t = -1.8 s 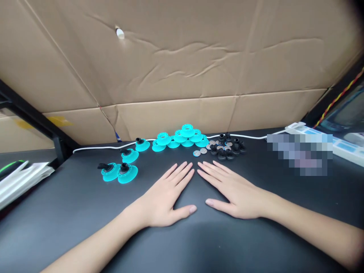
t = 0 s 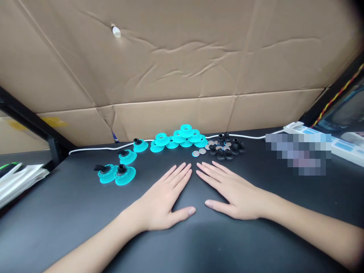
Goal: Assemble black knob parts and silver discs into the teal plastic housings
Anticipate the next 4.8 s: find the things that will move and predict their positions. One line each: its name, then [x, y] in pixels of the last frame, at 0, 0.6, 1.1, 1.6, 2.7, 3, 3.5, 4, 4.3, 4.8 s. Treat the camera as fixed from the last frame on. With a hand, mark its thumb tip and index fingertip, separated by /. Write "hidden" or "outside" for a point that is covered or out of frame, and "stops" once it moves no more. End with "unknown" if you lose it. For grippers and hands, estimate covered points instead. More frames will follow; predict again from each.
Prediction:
teal plastic housing: [128, 158] [128, 158] [128, 158] [128, 158] [128, 158] [128, 158] [128, 158] [134, 160] [164, 178] [185, 185]
black knob: [123, 153] [123, 153] [123, 153] [123, 153] [123, 153] [123, 153] [127, 155] [129, 156] [160, 173] [185, 183]
right hand: [207, 206]/[196, 173] [207, 206]/[196, 172] [207, 206]/[197, 173] [207, 205]/[196, 173] [207, 205]/[197, 172] [208, 205]/[196, 175] [212, 202]/[198, 181] [214, 203]/[199, 183] [213, 203]/[198, 183] [203, 189]/[197, 179]

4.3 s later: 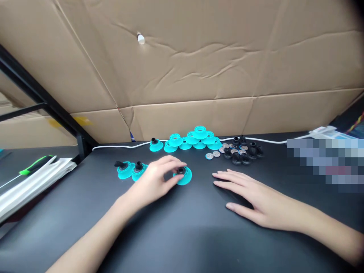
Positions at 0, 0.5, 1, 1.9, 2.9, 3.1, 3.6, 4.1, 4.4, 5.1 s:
teal plastic housing: [183, 177] [203, 186] [205, 181] [208, 188] stops
black knob: [181, 171] [204, 184] [212, 179] [208, 181] hidden hidden [208, 181] [207, 180] [208, 182] [210, 182]
left hand: [181, 173]/[187, 167] [210, 198]/[206, 176] [213, 191]/[212, 177] [216, 200]/[211, 184] [216, 200]/[211, 186] [218, 201]/[213, 186] [214, 200]/[211, 183] [214, 200]/[213, 180] [215, 199]/[209, 185] [216, 199]/[211, 186]
right hand: [231, 208]/[215, 186] [223, 193]/[215, 181] [207, 181]/[208, 179] [213, 183]/[205, 180] [215, 188]/[201, 190] [215, 193]/[212, 198] [215, 184]/[206, 179] [210, 179]/[205, 175] [211, 182]/[200, 179] [211, 193]/[211, 191]

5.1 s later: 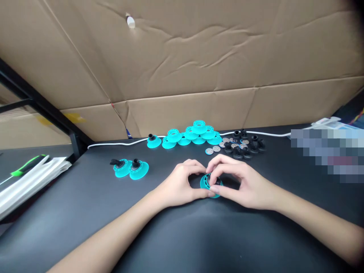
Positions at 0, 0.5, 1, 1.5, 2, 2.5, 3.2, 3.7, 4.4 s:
left hand: [218, 197]/[212, 182] [215, 199]/[214, 179] [215, 198]/[213, 180] [216, 198]/[214, 181] [216, 198]/[214, 182] [214, 198]/[213, 178] [215, 196]/[214, 178] [214, 198]/[212, 181] [213, 194]/[214, 174]
right hand: [212, 190]/[213, 188] [215, 179]/[211, 172] [209, 175]/[209, 169] [212, 183]/[198, 176] [212, 191]/[208, 189] [218, 177]/[211, 173] [210, 184]/[200, 172] [215, 187]/[221, 190] [222, 158]/[218, 158]

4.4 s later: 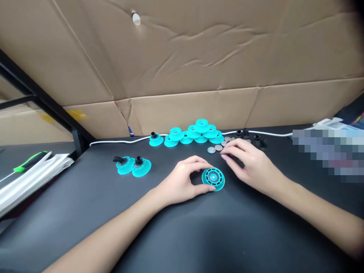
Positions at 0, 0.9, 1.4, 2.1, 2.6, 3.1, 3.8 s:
teal plastic housing: [213, 179] [213, 177] [213, 176] [214, 176] [207, 166] [204, 168] [196, 161]
silver disc: [213, 177] [213, 175] [213, 175] [214, 179] [214, 182] [215, 183] [215, 165]
left hand: [217, 190]/[218, 171] [218, 189]/[216, 170] [217, 190]/[216, 169] [210, 184]/[218, 184] [201, 159]/[201, 161] [206, 174]/[209, 159] [199, 166]/[198, 154]
right hand: [226, 156]/[221, 156] [215, 168]/[213, 166] [215, 173]/[213, 165] [224, 187]/[214, 185] [223, 174]/[211, 155] [218, 191]/[210, 186] [223, 172]/[213, 173]

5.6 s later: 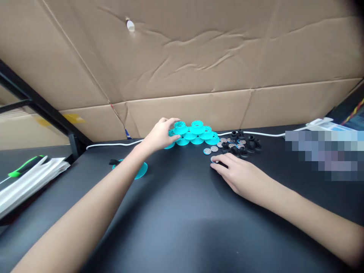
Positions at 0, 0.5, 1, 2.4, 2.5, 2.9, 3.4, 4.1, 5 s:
teal plastic housing: hidden hidden [154, 143] [205, 186] [205, 186] [206, 187] [203, 184] [201, 185] [200, 186]
black knob: hidden hidden [152, 137] [207, 180] [206, 180] [208, 178] [206, 177] hidden [201, 178]
left hand: [181, 137]/[181, 122] [181, 134]/[179, 123] [151, 141]/[154, 135] [215, 201]/[211, 181] [215, 201]/[211, 182] [214, 202]/[207, 183] [213, 194]/[202, 179] [212, 196]/[203, 179] [205, 200]/[202, 179]
right hand: [227, 170]/[213, 168] [227, 169]/[213, 168] [227, 172]/[214, 173] [210, 186]/[207, 179] [210, 186]/[206, 179] [210, 178]/[205, 171] [207, 178]/[197, 172] [212, 183]/[201, 193] [208, 178]/[203, 172]

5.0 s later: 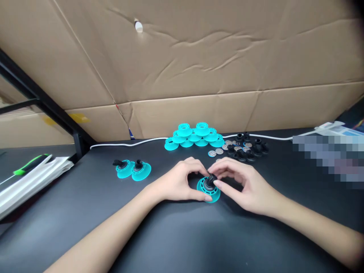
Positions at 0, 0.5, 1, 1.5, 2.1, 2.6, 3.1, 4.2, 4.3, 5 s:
black knob: [210, 182] [213, 180] [212, 182] [212, 184] [213, 187] [212, 185] [214, 188] [213, 186] [214, 186] [215, 189]
left hand: [213, 205]/[209, 183] [216, 202]/[211, 182] [217, 201]/[207, 184] [217, 206]/[210, 188] [217, 209]/[208, 188] [218, 208]/[208, 188] [219, 207]/[210, 188] [218, 207]/[211, 187] [218, 206]/[212, 187] [221, 206]/[210, 190]
right hand: [217, 182]/[211, 175] [212, 182]/[208, 176] [215, 183]/[203, 177] [219, 198]/[212, 200] [223, 187]/[210, 183] [212, 191]/[203, 178] [215, 194]/[208, 188] [216, 181]/[213, 178] [215, 181]/[211, 179] [220, 190]/[209, 193]

